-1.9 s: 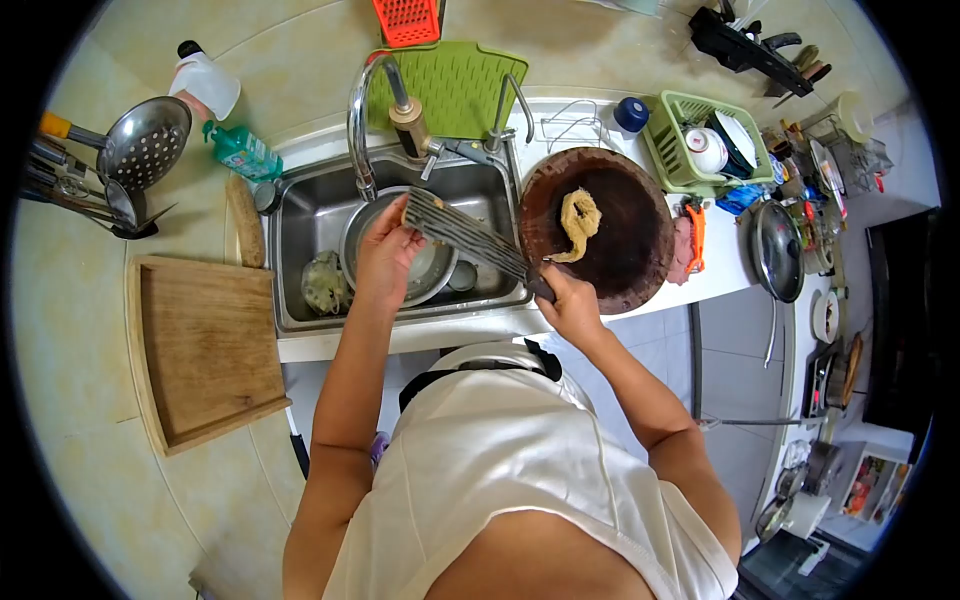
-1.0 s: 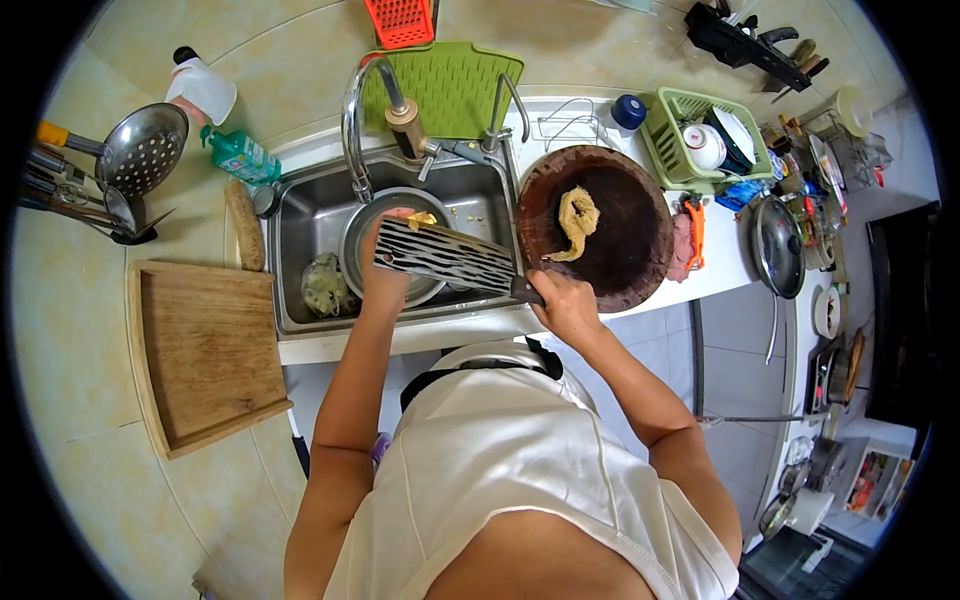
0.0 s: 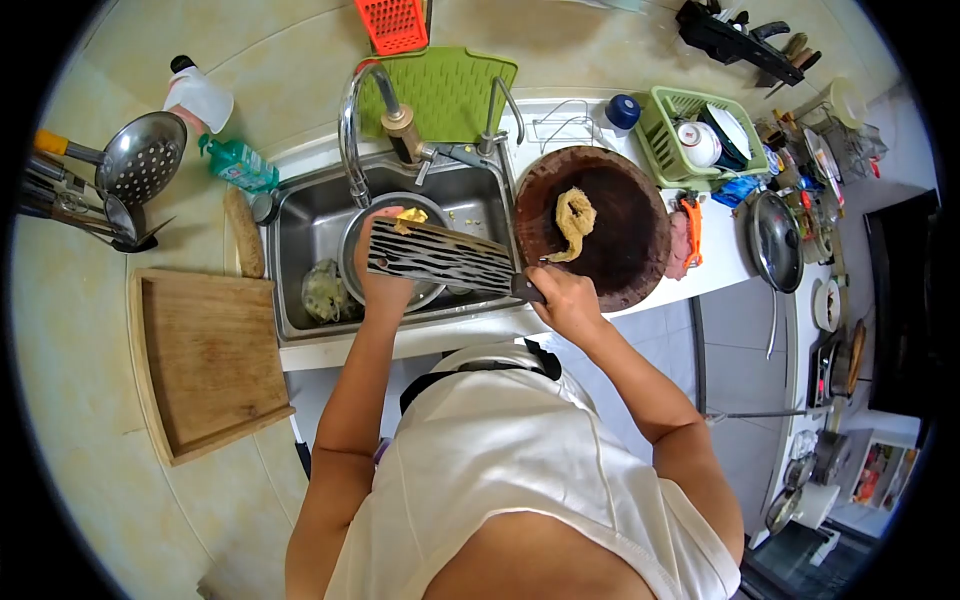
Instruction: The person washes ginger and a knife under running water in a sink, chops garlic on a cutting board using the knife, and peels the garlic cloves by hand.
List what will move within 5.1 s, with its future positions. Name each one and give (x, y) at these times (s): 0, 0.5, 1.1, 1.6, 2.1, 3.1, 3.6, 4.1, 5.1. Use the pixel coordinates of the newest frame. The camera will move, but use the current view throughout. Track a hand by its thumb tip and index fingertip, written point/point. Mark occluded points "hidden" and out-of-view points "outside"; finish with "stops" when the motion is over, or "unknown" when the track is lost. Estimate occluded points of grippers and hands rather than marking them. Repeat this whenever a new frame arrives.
cleaver with patterned blade: (453, 259) (489, 239) (466, 259) (507, 226) (460, 257) (452, 261) (470, 249) (498, 220) (458, 253)
small yellow ginger piece: (411, 216) (396, 222) (408, 219) (392, 229) (406, 217) (406, 213) (392, 214) (392, 214) (412, 213)
left hand: (407, 231)/(397, 214) (405, 239)/(385, 215) (405, 239)/(389, 221) (399, 240)/(379, 223) (403, 226)/(390, 203) (403, 225)/(391, 219) (403, 226)/(386, 219) (399, 226)/(385, 219) (399, 219)/(412, 209)
right hand: (534, 297)/(531, 277) (551, 291)/(551, 271) (540, 292)/(538, 278) (557, 278)/(560, 262) (534, 300)/(530, 281) (525, 299)/(524, 280) (537, 297)/(537, 280) (545, 283)/(549, 265) (535, 289)/(533, 270)

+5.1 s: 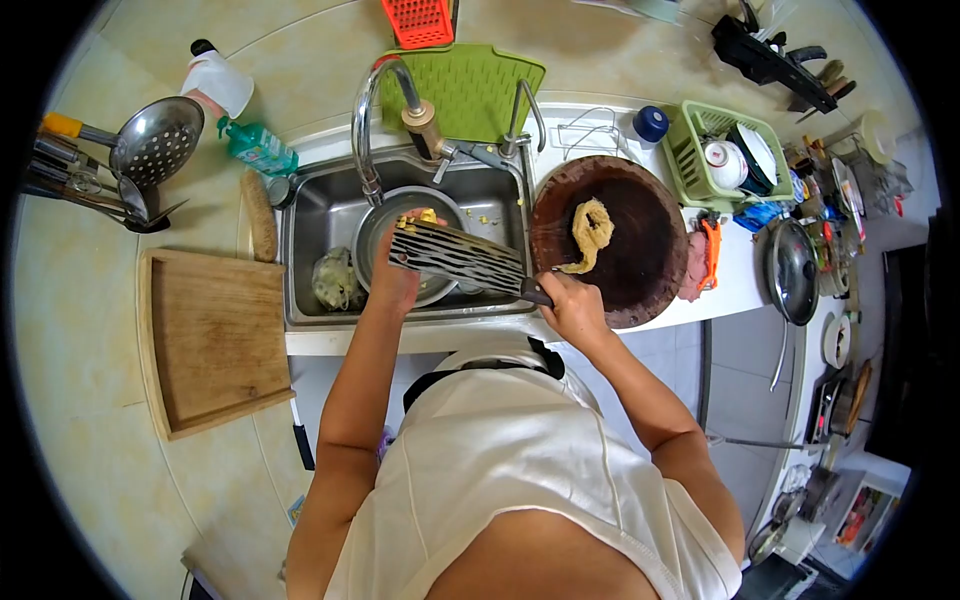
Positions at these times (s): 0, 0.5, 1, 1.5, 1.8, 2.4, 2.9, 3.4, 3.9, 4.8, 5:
cleaver with patterned blade: (468, 259) (487, 236) (462, 252) (458, 247) (461, 250) (449, 253) (508, 222) (529, 227) (543, 236) (417, 249) (432, 256)
left hand: (410, 222)/(424, 212) (404, 224)/(410, 204) (407, 229)/(411, 215) (397, 216)/(411, 208) (397, 222)/(409, 215) (409, 220)/(422, 215) (400, 221)/(409, 211) (425, 185)/(428, 189) (465, 168)/(465, 172) (343, 265)/(346, 264) (348, 271)/(352, 268)
right hand: (543, 302)/(542, 283) (556, 289)/(558, 272) (539, 296)/(538, 276) (534, 292)/(531, 273) (534, 291)/(534, 272) (528, 302)/(529, 283) (561, 275)/(566, 262) (578, 275)/(584, 258) (594, 273)/(596, 260) (445, 273)/(448, 254) (468, 282)/(472, 262)

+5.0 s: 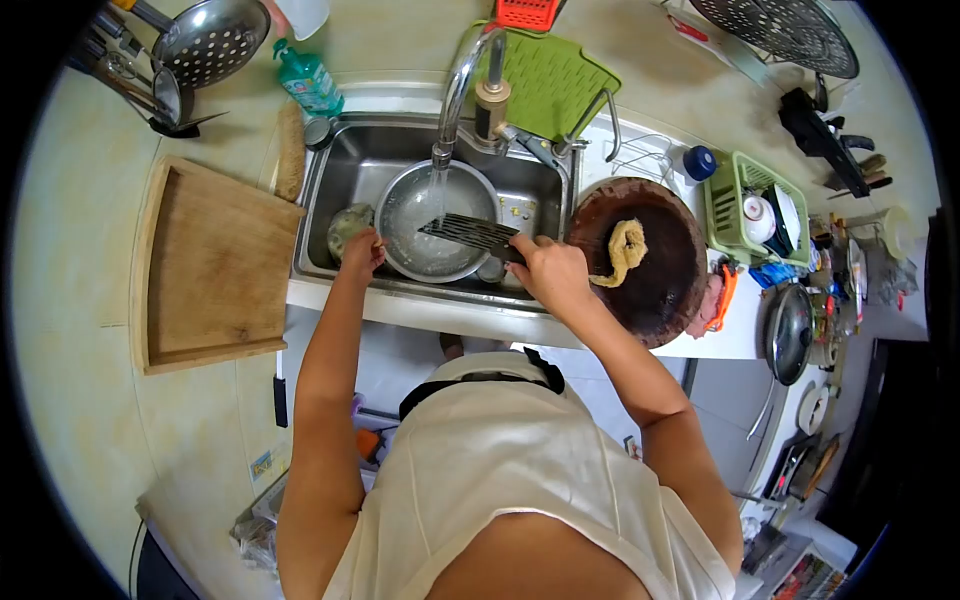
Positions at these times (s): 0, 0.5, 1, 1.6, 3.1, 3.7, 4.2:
cleaver with patterned blade: (478, 235) (467, 218) (559, 212) (673, 208) stops
small yellow ginger piece: hidden hidden hidden (454, 191) (435, 184) (431, 191) (442, 189)
left hand: (374, 230)/(378, 227) (409, 215)/(412, 218) (434, 196)/(436, 200) (446, 175)/(461, 183) (426, 182)/(437, 192) (437, 195)/(434, 198) (448, 197)/(441, 198)
right hand: (514, 270)/(523, 251) (511, 239)/(502, 252) (590, 253)/(598, 237) (645, 241)/(643, 223) (441, 170)/(416, 182) (444, 171)/(431, 178) (454, 190)/(453, 186)

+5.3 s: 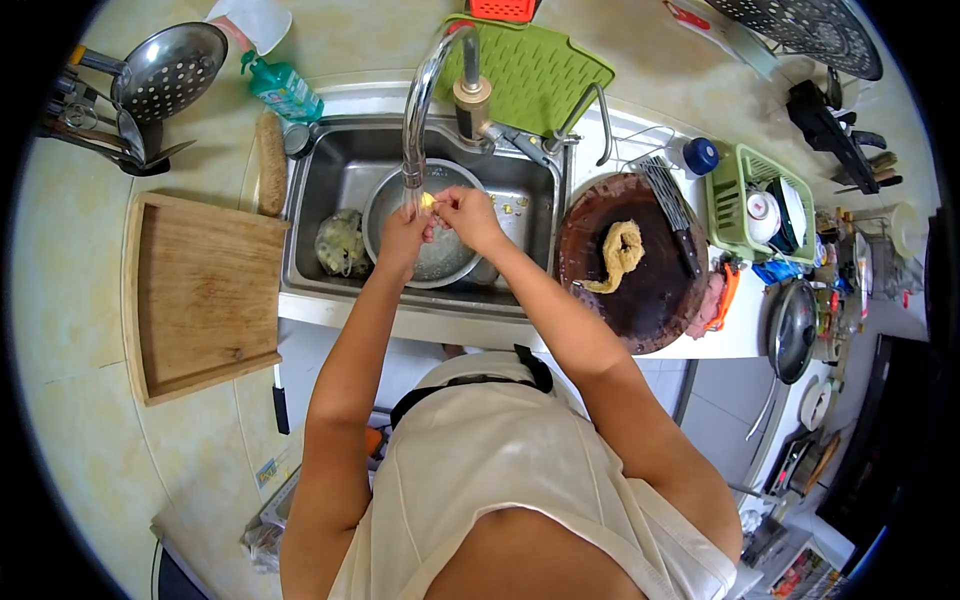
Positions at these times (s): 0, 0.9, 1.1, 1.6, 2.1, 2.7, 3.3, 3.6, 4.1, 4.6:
small yellow ginger piece: (426, 201) (421, 203) (420, 206) (417, 202) (413, 198) (438, 226) (460, 249) (602, 278) (670, 283) (672, 290)
left hand: (429, 210)/(434, 212) (424, 213)/(429, 217) (421, 213)/(427, 217) (417, 208)/(423, 209) (424, 196)/(424, 190) (422, 226)/(420, 231) (471, 259)/(470, 248) (611, 297)/(619, 284) (681, 298)/(687, 288) (683, 296)/(689, 281)
right hand: (438, 207)/(433, 202) (431, 201)/(431, 212) (436, 199)/(433, 207) (419, 206)/(420, 204) (465, 160)/(485, 148) (457, 154)/(478, 147) (565, 289)/(567, 288) (650, 328)/(652, 325) (721, 376)/(724, 369) (760, 338)/(765, 330)

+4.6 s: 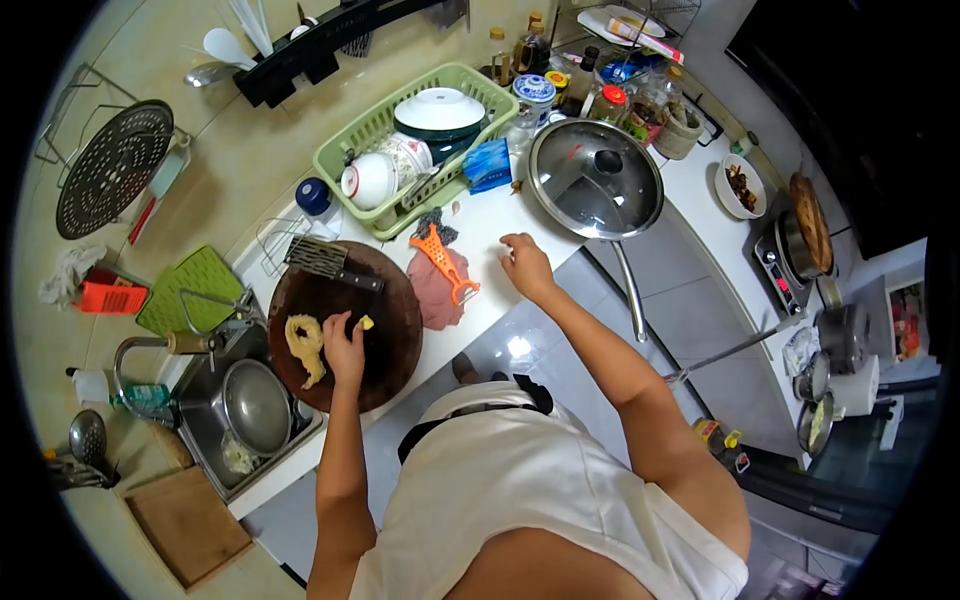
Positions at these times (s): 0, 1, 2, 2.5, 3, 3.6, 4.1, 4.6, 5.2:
wok with glass lid: (595, 178) (605, 209) (606, 203) (595, 182) stops
white garlic bulb: hidden (546, 134) (539, 186) (519, 215) (509, 271) (480, 309) (502, 313) (514, 259) (505, 252)
cluster of garlic cloves: hidden hidden hidden hidden hidden hidden hidden (471, 265) (420, 293)
left hand: (357, 328)/(348, 314) (502, 189)/(502, 176) (525, 199)/(528, 188) (507, 221)/(506, 212) (506, 278)/(503, 265) (487, 315)/(478, 303) (492, 300)/(486, 289) (462, 258)/(466, 241) (415, 292)/(415, 281)
right hand: (504, 255)/(503, 242) (649, 306)/(655, 306) (654, 298)/(661, 297) (627, 280)/(641, 279) (506, 274)/(505, 265) (479, 307)/(481, 302) (498, 294)/(497, 307) (506, 260)/(517, 250) (455, 282)/(453, 275)

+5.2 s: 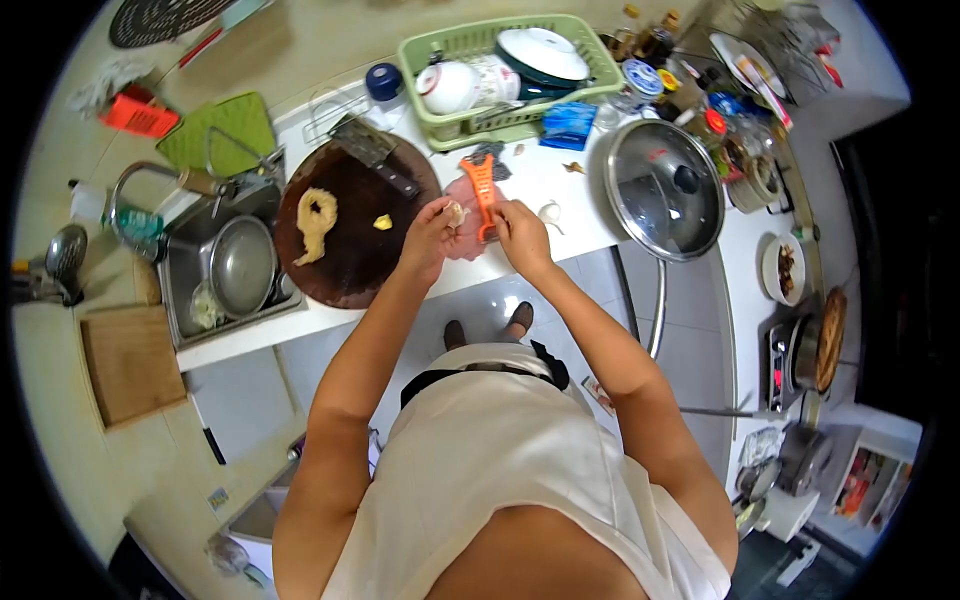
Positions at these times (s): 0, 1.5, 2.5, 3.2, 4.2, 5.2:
cleaver with patterned blade: (372, 151) (389, 267) (373, 257) (381, 262) (400, 258) (384, 275)
cluster of garlic cloves: (453, 214) (371, 265) (361, 263) (363, 272) (381, 261) (381, 261)
left hand: (449, 212)/(452, 201) (374, 263)/(365, 257) (324, 227)/(320, 219) (357, 280)/(354, 271) (352, 267)/(348, 258) (351, 280)/(344, 265)
right hand: (493, 220)/(493, 212) (428, 319)/(439, 307) (403, 313)/(415, 305) (407, 318)/(420, 311) (418, 312)/(432, 302) (406, 328)/(421, 322)

